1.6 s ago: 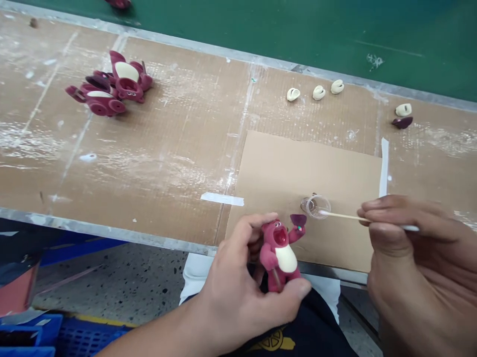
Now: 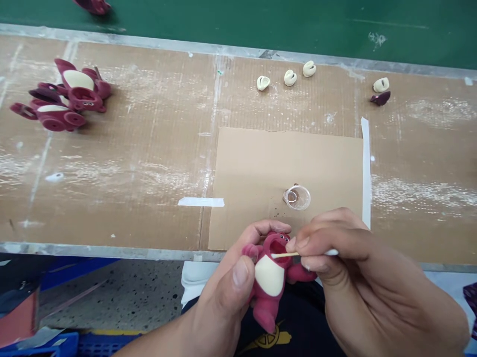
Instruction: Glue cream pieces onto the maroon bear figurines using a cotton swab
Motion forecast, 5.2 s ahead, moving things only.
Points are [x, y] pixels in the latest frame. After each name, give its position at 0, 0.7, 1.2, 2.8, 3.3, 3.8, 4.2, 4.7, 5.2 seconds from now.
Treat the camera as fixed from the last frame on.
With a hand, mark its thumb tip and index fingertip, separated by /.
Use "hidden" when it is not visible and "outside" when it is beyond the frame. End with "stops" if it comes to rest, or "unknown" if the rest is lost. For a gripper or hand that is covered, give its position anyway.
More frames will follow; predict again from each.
maroon bear figurine: [271, 276] [276, 282] [276, 283] [262, 267] [190, 258] [171, 258] [157, 257] [163, 267] [209, 303]
cotton swab: [304, 254] [303, 244] [303, 248] hidden [295, 192] stops
cream muzzle piece: [263, 82] [263, 82] [263, 82] [263, 82] [263, 82] [259, 86] [261, 90] [258, 90] [225, 283]
left hand: [252, 247]/[289, 235] [261, 267]/[293, 250] [288, 257]/[289, 212] [303, 307]/[256, 236] [218, 309]/[193, 217] unknown
right hand: [307, 249]/[307, 266] [304, 240]/[302, 251] [307, 243]/[294, 258] unknown

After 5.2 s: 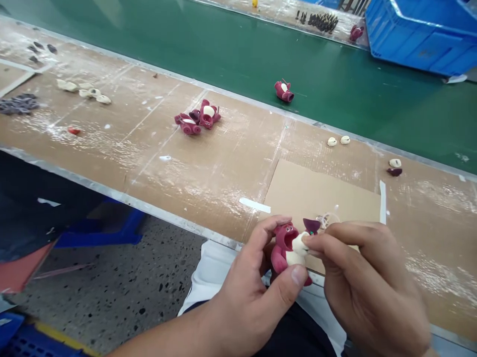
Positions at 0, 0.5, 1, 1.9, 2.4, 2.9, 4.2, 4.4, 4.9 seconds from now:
maroon bear figurine: [289, 253] [296, 259] [299, 263] [309, 268] [310, 264] [354, 291] outside [454, 213] hidden
maroon bear figurine: [284, 91] [284, 91] [284, 91] [284, 91] [284, 91] [284, 91] [284, 91] [284, 91] [373, 107]
cream muzzle piece: [300, 244] [305, 252] [306, 258] [319, 255] [315, 266] [361, 301] outside [453, 202] hidden
left hand: [303, 271]/[292, 223] [314, 275]/[309, 232] [310, 267]/[320, 255] [334, 285]/[319, 282] [319, 270]/[326, 251] [342, 299]/[360, 266] outside [455, 171]/[443, 167] [350, 118]/[354, 114]
right hand: [325, 242]/[308, 244] [330, 257]/[314, 251] [324, 265]/[315, 263] [333, 257]/[329, 253] [291, 283]/[304, 247] [353, 315]/[356, 259] [433, 238]/outside [448, 216]/[470, 200] unknown

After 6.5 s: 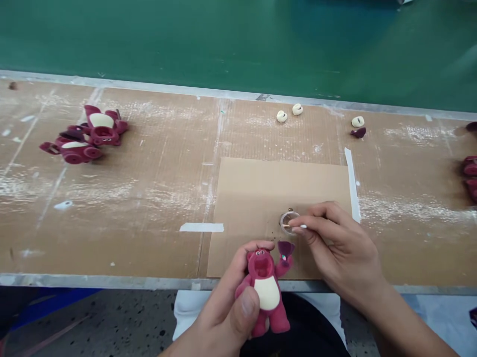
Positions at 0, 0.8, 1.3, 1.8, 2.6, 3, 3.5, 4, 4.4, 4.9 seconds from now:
maroon bear figurine: [265, 291] [279, 291] [283, 295] [284, 300] [270, 290] [264, 285] [278, 285] [281, 290] [279, 292] [268, 293]
cotton swab: [294, 226] [335, 227] [296, 264] [297, 267] [308, 222] [301, 224] [296, 271] [291, 285] [284, 291] [321, 225]
left hand: [249, 284]/[272, 249] [262, 270]/[290, 259] [262, 272]/[290, 263] [265, 280]/[292, 268] unknown
right hand: [304, 225]/[291, 226] [337, 230]/[336, 223] [303, 266]/[292, 264] [298, 270]/[287, 271] [314, 223]/[308, 224] [308, 223]/[302, 226] [304, 269]/[294, 276] [298, 278]/[287, 293] [293, 284]/[283, 303] [324, 227]/[322, 228]

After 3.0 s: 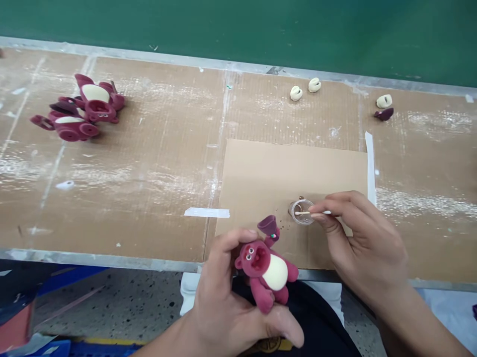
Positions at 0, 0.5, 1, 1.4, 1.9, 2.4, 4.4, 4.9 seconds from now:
maroon bear figurine: [269, 271] [280, 276] [279, 284] [277, 287] [267, 288] [277, 287] [281, 312] [275, 305]
cotton swab: [313, 212] [313, 261] [307, 275] [300, 280] [341, 213] [317, 210] hidden [321, 301]
left hand: [315, 355]/[259, 237] [330, 352]/[277, 242] [329, 347]/[275, 245] [326, 348]/[277, 252] [258, 282]/[277, 239] [260, 233]/[309, 253] outside/[286, 258] unknown
right hand: [321, 211]/[315, 214] [319, 259]/[311, 268] [311, 269]/[301, 285] [308, 275]/[296, 295] [343, 216]/[342, 217] [323, 213]/[315, 212] unknown

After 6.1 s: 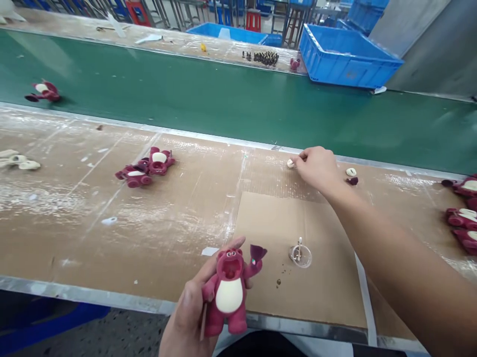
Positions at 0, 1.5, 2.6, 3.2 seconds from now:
maroon bear figurine: [230, 291] [239, 281] [233, 290] [266, 317]
cream muzzle piece: [291, 164] [256, 248] [232, 282] [261, 330]
left hand: [200, 262]/[234, 245] [209, 263]/[256, 249] [236, 292]/[251, 250] [264, 327]/[264, 291]
right hand: [293, 159]/[298, 165] [272, 233]/[268, 236] [222, 313]/[236, 274] [256, 333]/[262, 282]

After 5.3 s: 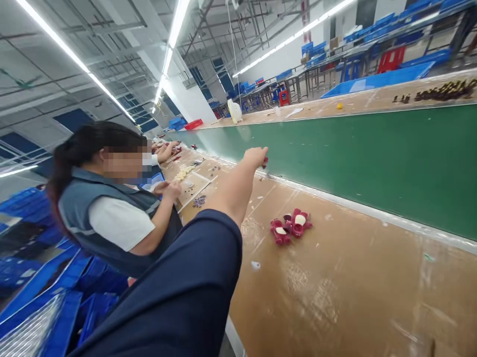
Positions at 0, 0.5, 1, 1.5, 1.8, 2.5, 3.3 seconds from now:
maroon bear figurine: [265, 161] outside hidden hidden hidden hidden hidden

